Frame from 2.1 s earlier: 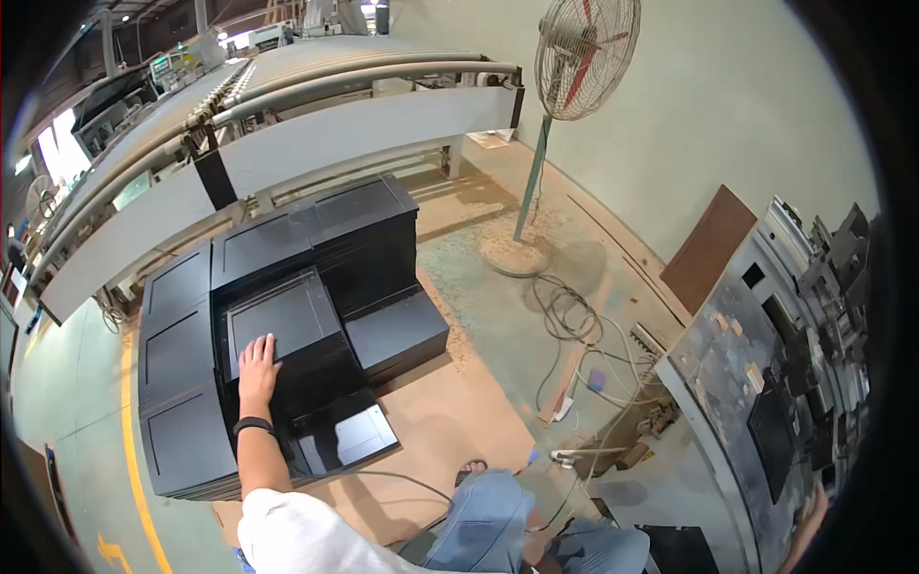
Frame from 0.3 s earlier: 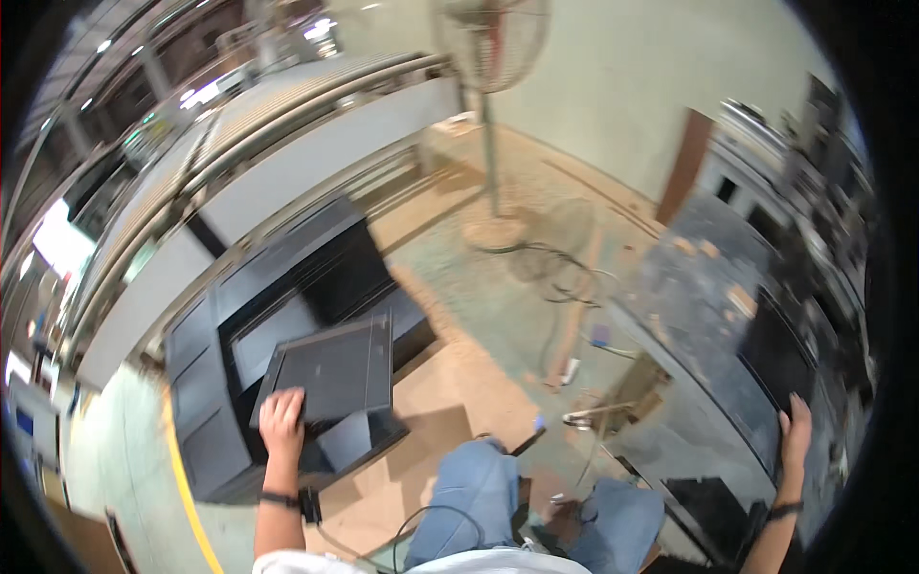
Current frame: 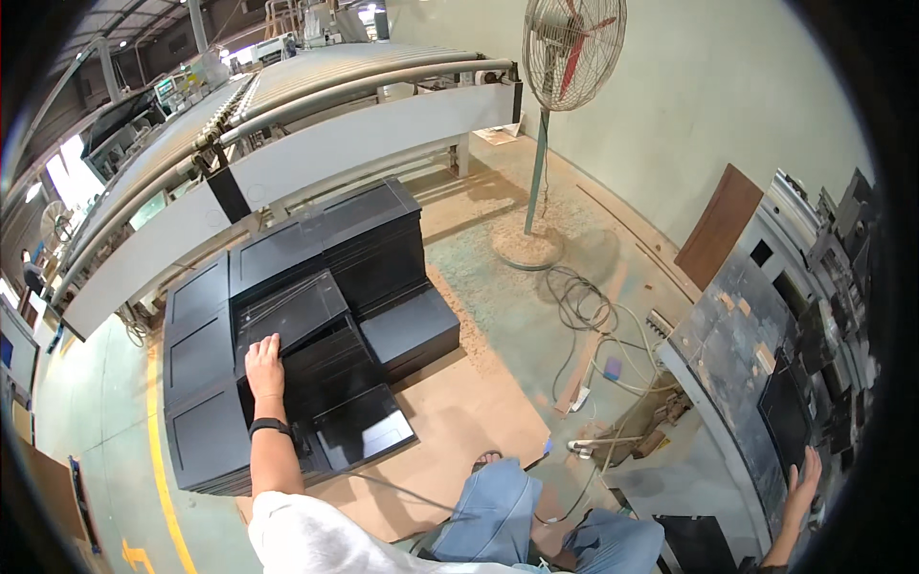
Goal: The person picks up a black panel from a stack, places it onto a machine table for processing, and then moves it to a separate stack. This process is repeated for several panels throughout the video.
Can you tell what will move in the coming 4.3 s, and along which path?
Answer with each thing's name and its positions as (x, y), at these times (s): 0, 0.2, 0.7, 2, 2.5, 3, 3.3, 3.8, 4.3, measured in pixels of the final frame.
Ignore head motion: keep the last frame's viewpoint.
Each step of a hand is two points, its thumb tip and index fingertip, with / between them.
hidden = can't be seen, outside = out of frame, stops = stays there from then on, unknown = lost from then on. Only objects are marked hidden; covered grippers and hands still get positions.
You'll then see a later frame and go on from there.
black panel: (787, 419) (787, 419) (787, 419) (402, 376) (295, 319) (305, 311) stops
black panel: hidden hidden hidden (785, 416) (789, 424) (789, 424) (789, 424) (721, 482) (383, 378)
black panel: hidden hidden hidden hidden hidden hidden hidden (821, 457) (796, 417)
left hand: (276, 357)/(276, 336) (287, 365)/(276, 334) (354, 335)/(354, 302) (346, 413)/(360, 390) (295, 364)/(283, 333) (343, 335)/(339, 302) (734, 450)/(755, 424) (679, 488)/(699, 481) (335, 412)/(347, 391)

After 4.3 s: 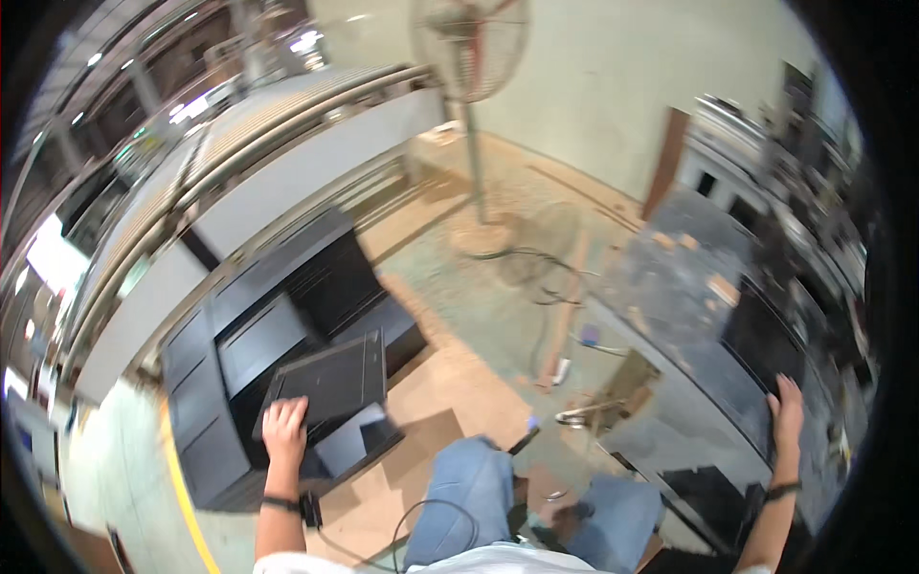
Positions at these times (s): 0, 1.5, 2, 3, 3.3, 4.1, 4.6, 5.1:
black panel: (327, 385) (259, 344) (259, 344) (259, 344) (259, 344) (259, 344) hidden hidden
left hand: (301, 423)/(305, 402) (280, 374)/(268, 357) (195, 348)/(193, 327) (242, 285)/(227, 287) (236, 288)/(224, 290) (297, 303)/(292, 284) outside (717, 425)/(726, 405)

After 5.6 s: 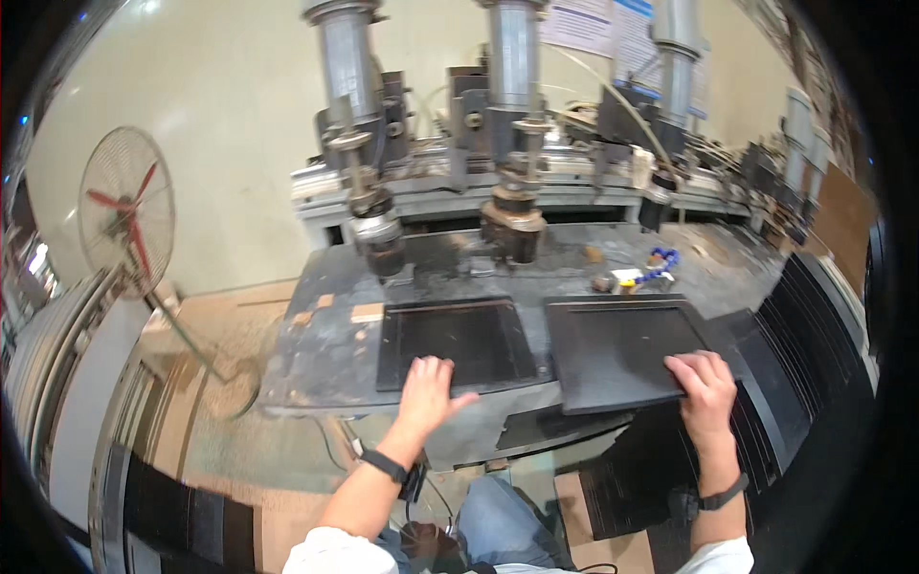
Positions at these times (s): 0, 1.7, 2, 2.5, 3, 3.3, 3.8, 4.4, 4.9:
black panel: (454, 344) outside stops
black panel: (632, 352) (466, 304) (466, 304) (447, 316) (343, 488) (247, 523) (203, 522) stops
black panel: (761, 380) hidden hidden (613, 357) (468, 324) (442, 313) (438, 320) (438, 320) (444, 315)
black panel: hidden hidden hidden (758, 384) (758, 384) hidden hidden hidden (658, 361)
left hand: (471, 394)/(450, 365) outside (174, 570)/(150, 554) (466, 359)/(444, 328) (325, 538)/(324, 521) (262, 559)/(254, 539) (227, 538)/(214, 526) (233, 500)/(212, 485) (472, 367)/(455, 333)

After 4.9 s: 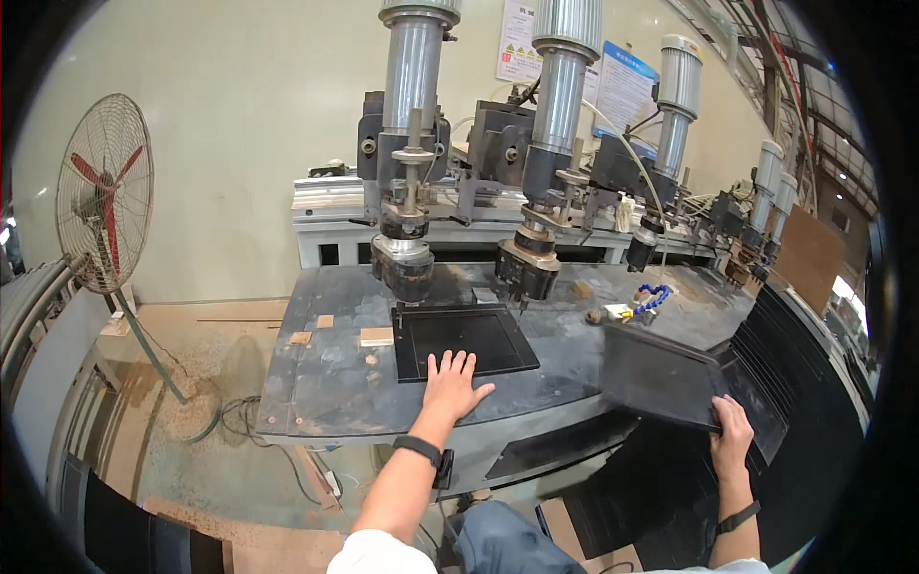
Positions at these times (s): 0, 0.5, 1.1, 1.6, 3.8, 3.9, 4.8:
black panel: (462, 340) (345, 509) (175, 554) (176, 552) hidden hidden hidden
black panel: (661, 376) (483, 349) (499, 321) (168, 556) stops
black panel: (754, 406) (754, 406) (754, 406) (754, 406) (754, 406) (754, 406) (308, 512)
left hand: (489, 390)/(469, 358) (332, 562)/(335, 547) (195, 571)/(183, 558) (199, 572)/(176, 557) (213, 534)/(191, 516) (212, 520)/(191, 499) (288, 562)/(289, 553)
right hand: (715, 426)/(715, 404) (538, 384)/(536, 359) (566, 344)/(553, 319) (757, 367)/(770, 351) (752, 403)/(764, 377) (747, 426)/(761, 401) (510, 378)/(505, 353)

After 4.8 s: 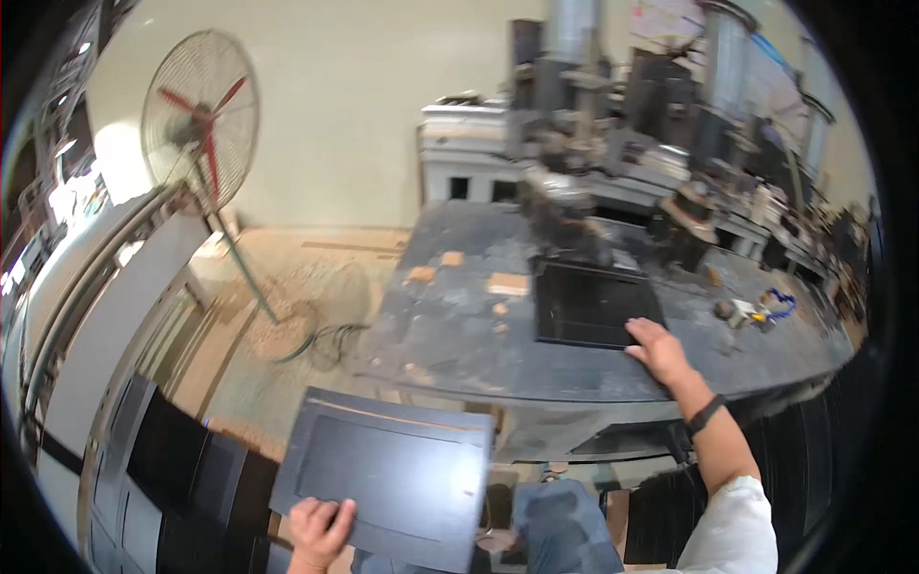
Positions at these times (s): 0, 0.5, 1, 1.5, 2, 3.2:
black panel: (388, 474) (214, 467) (213, 471) (213, 471) (213, 471) hidden
black panel: (597, 306) (645, 285) (649, 296) (583, 303) (420, 466) (217, 469)
black panel: hidden hidden hidden (721, 373) (603, 307) (210, 471)
left hand: (346, 515)/(350, 506) (232, 494)/(222, 480) (251, 479)/(233, 462) (610, 361)/(594, 318) (388, 513)/(398, 505) (276, 448)/(262, 431)
right hand: (631, 357)/(633, 328) (674, 335)/(671, 305) (810, 489)/(828, 461) (759, 439)/(757, 409) (628, 356)/(629, 329) (816, 493)/(831, 468)

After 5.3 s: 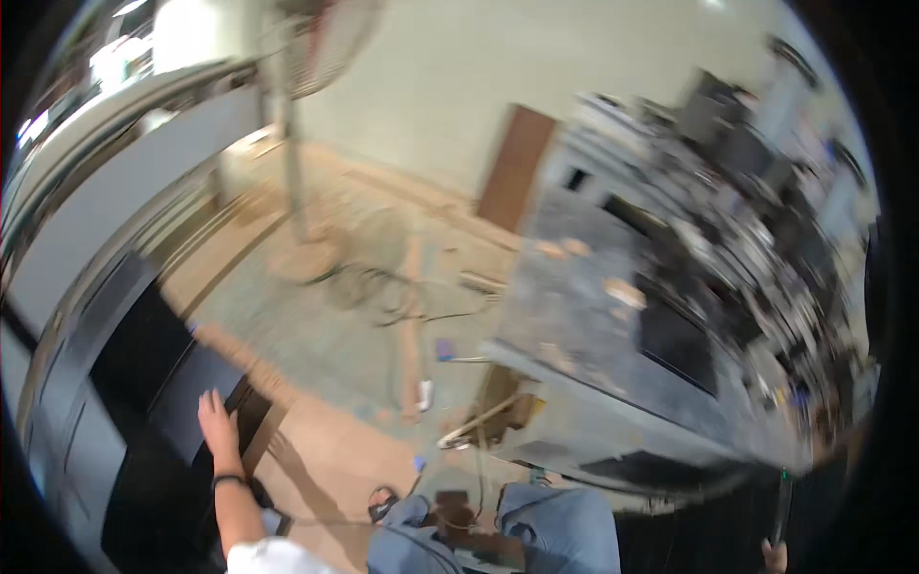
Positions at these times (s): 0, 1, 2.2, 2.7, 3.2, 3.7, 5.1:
black panel: (675, 337) (506, 460) (199, 400) (199, 400) (199, 400) hidden hidden
black panel: hidden (641, 342) (677, 333) (641, 324) (472, 465) (199, 388) (272, 475)
black panel: hidden (784, 522) hidden (751, 429) (686, 340) (675, 329) (669, 429)
black panel: hidden hidden hidden (777, 523) (777, 523) hidden (714, 383)
left hand: (243, 413)/(225, 389) (472, 505)/(488, 497) (284, 406)/(271, 380) (678, 384)/(669, 342) (425, 511)/(440, 500) (206, 425)/(200, 407) (607, 451)/(626, 441)
right hand: (763, 561)/(777, 543) (693, 405)/(703, 378) (758, 552)/(777, 534) (753, 488)/(763, 466) (686, 390)/(692, 365) (709, 387)/(711, 355) (719, 425)/(724, 402)

